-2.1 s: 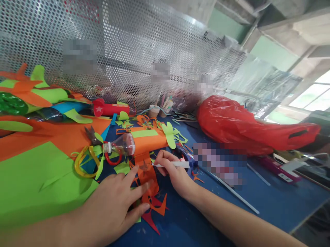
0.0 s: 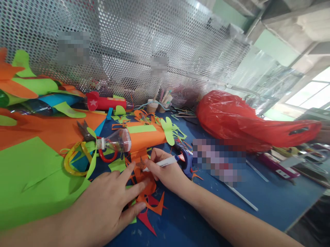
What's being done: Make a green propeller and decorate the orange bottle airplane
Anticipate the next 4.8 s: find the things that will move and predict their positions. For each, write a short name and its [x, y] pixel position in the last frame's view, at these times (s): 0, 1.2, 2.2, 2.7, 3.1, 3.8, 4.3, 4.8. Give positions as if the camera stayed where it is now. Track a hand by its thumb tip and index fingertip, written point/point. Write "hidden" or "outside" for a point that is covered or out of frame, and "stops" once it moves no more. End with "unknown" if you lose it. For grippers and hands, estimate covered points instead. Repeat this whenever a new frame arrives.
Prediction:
right hand: [144, 159]/[152, 164] [151, 149]/[156, 161] [151, 157]/[158, 161] stops

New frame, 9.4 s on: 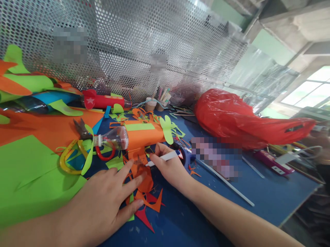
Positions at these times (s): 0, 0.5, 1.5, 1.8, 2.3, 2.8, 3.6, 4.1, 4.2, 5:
right hand: [152, 155]/[159, 159] [153, 146]/[155, 156] [149, 157]/[157, 161] [151, 157]/[158, 161] [151, 157]/[158, 161] [151, 157]/[159, 161] [150, 150]/[157, 157] stops

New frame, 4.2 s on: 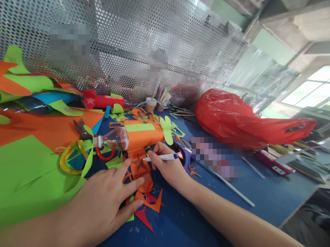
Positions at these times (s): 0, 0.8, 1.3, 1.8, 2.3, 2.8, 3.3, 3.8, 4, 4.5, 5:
white marker pen: [160, 158] [161, 158] [161, 158] [161, 158] [162, 158] [162, 158] [161, 158] [161, 158] [161, 158] [170, 152] [174, 152]
left hand: [140, 197]/[144, 179] [139, 197]/[143, 180] [140, 197]/[144, 179] [142, 198]/[144, 177] [139, 197]/[143, 180] [140, 197]/[144, 179] [140, 197]/[144, 179] [139, 197]/[144, 180] [139, 197]/[144, 179] [142, 200]/[144, 181] [169, 127]/[150, 161]
right hand: [149, 151]/[155, 158] [149, 151]/[155, 158] [150, 152]/[156, 158] [150, 152]/[157, 158] [150, 151]/[157, 157] [150, 151]/[156, 157] [150, 151]/[156, 157] [150, 151]/[156, 158] [150, 151]/[157, 157] [167, 140]/[161, 152] [175, 135]/[166, 150]

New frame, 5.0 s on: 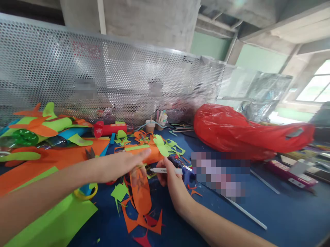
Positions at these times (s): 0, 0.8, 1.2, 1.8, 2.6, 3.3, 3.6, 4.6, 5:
orange bottle airplane: [142, 152] [142, 152] [142, 152] [140, 157] [133, 145] [127, 156] [126, 158] [131, 167] [130, 171]
white marker pen: [166, 171] [165, 174] [164, 176] [163, 178] [170, 185] [166, 182] [160, 192] [158, 201] [157, 190]
left hand: [153, 151]/[143, 182] [147, 181]/[138, 190] [128, 136]/[127, 135] [151, 153]/[148, 148] [140, 136]/[132, 138] [125, 152]/[125, 160] [132, 170]/[128, 177] [134, 228]/[142, 204] outside/[149, 212]
right hand: [164, 156]/[160, 169] [160, 159]/[157, 174] [158, 160]/[155, 174] [158, 162]/[155, 178] [169, 165]/[157, 183] [157, 169]/[152, 175] [146, 179]/[139, 180] [143, 188]/[141, 186] [146, 181]/[149, 187]

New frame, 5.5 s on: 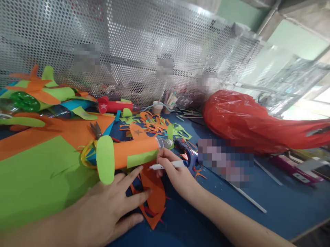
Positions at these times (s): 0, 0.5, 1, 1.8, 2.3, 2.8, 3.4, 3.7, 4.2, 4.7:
white marker pen: [168, 165] [164, 169] [170, 164] [165, 171] [167, 167] [170, 168] [163, 170] [172, 160] [177, 162] [163, 173]
translucent marker cap: hidden hidden hidden hidden hidden hidden hidden hidden [130, 187] [136, 185]
left hand: [140, 214]/[152, 194] [139, 214]/[152, 198] [138, 210]/[153, 195] [138, 209]/[154, 194] [138, 211]/[153, 195] [138, 210]/[154, 195] [138, 211]/[153, 197] [138, 209]/[154, 194] [126, 188]/[146, 173] [134, 187]/[143, 173]
right hand: [158, 158]/[160, 163] [150, 164]/[157, 170] [160, 161]/[166, 165] [154, 165]/[160, 171] [156, 163]/[163, 168] [161, 167]/[167, 171] [149, 165]/[156, 171] [160, 150]/[166, 159] [173, 147]/[175, 159] [151, 162]/[161, 171]

